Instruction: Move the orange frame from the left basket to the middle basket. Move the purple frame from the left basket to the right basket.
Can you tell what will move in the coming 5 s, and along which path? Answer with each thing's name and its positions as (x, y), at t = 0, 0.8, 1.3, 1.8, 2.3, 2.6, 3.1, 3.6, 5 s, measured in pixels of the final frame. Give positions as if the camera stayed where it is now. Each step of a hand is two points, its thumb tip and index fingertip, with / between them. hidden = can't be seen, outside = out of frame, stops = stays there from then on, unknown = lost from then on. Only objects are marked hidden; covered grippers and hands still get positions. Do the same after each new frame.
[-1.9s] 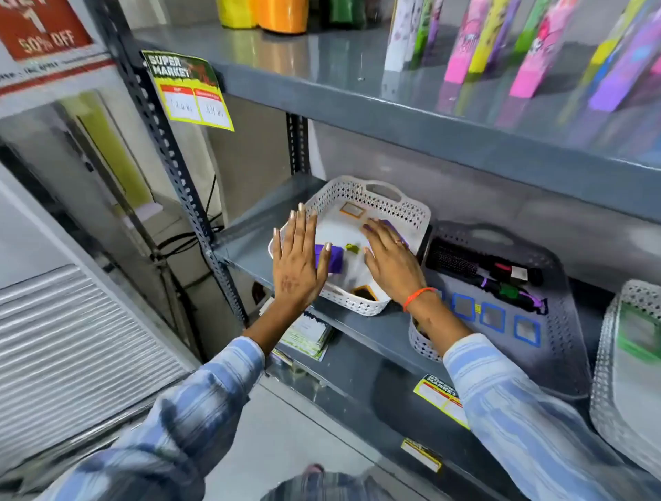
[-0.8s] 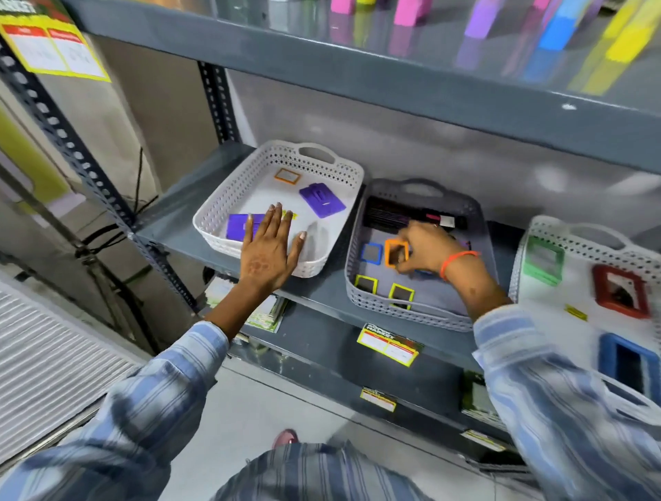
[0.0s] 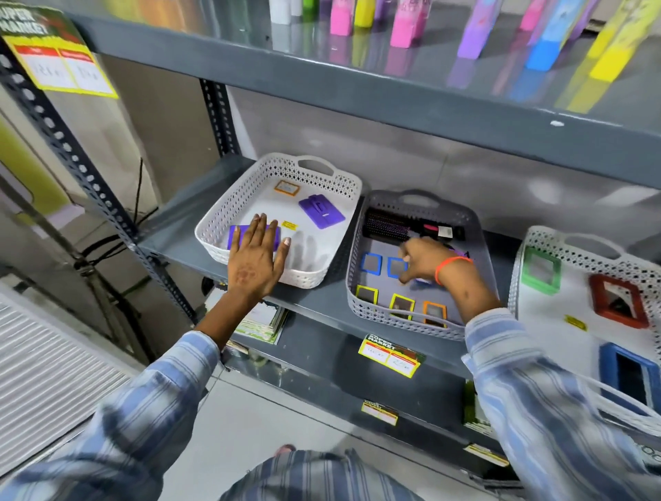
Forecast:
small orange frame: (287, 188) (287, 188) (286, 193) (288, 221) (299, 219) (367, 236) (457, 309) (456, 316) hidden
purple frame: (246, 238) (246, 238) (246, 238) (246, 238) (246, 238) (246, 238) (246, 238) (246, 238) (263, 228)
left hand: (284, 241)/(271, 220) (259, 238)/(247, 222) (259, 237)/(247, 223) (259, 238)/(247, 223) (263, 238)/(246, 220) (324, 257)/(306, 230) (341, 272)/(323, 247) (329, 269)/(312, 241) (233, 244)/(224, 226)
right hand: (396, 280)/(401, 261) (288, 207)/(293, 191) (283, 205)/(287, 192) (286, 220)/(292, 208) (296, 226)/(304, 212) (361, 239)/(371, 220) (459, 307)/(462, 299) (461, 295)/(456, 291) (283, 235)/(280, 218)

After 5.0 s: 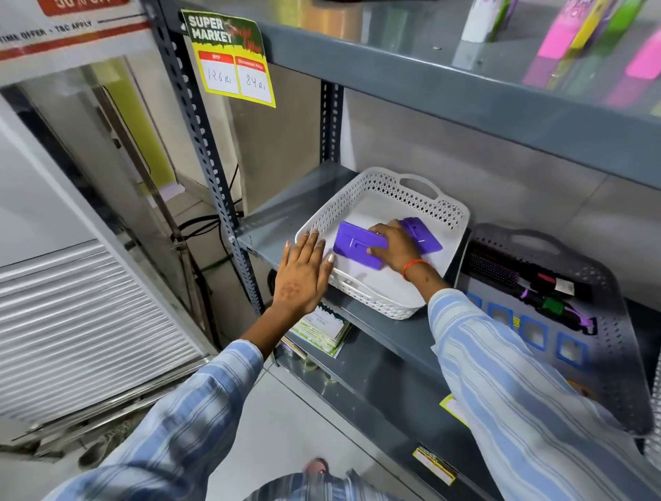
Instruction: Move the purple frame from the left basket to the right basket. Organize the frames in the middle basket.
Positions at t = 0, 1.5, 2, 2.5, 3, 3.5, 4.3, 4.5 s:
purple frame: (359, 245) outside outside outside stops
purple frame: (420, 236) (420, 236) (420, 236) (420, 236) (409, 231) (401, 224) (404, 233) (461, 233)
left hand: (329, 257)/(320, 235) (551, 352)/(516, 312) (552, 350)/(517, 309) (469, 296)/(446, 268) (384, 267)/(364, 242) (381, 268)/(362, 241) (383, 266)/(365, 236) (399, 272)/(382, 237)
right hand: (375, 254)/(373, 234) outside outside (550, 286)/(556, 281) (418, 234)/(420, 229) (412, 235)/(419, 224) (395, 249)/(413, 235) (445, 248)/(466, 239)

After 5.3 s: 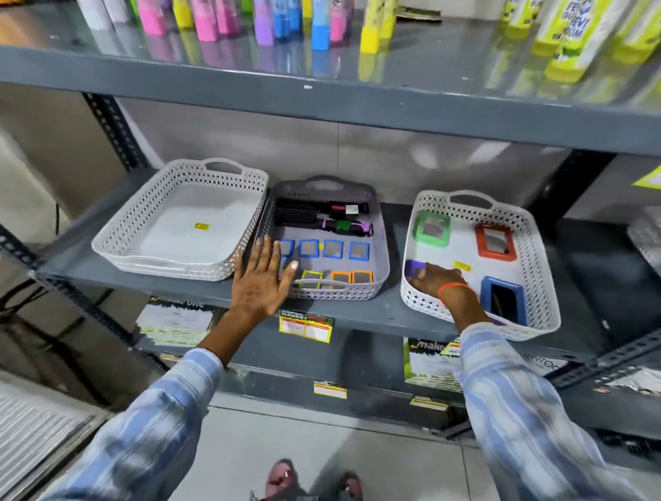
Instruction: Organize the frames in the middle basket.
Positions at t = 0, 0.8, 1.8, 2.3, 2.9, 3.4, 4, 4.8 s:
purple frame: (416, 272) (430, 279) stops
left hand: (294, 267)/(275, 241) (290, 266)/(274, 241) (286, 265)/(273, 242) (286, 266)/(273, 243) (287, 266)/(273, 242) (288, 266)/(273, 243) (292, 266)/(276, 245) (304, 290)/(317, 284)
right hand: (404, 258)/(422, 270) (340, 277)/(349, 275) (311, 280)/(316, 275) (361, 256)/(357, 248) (355, 259)/(353, 242) (361, 277)/(359, 269) (338, 278)/(340, 262) (469, 324)/(441, 294)

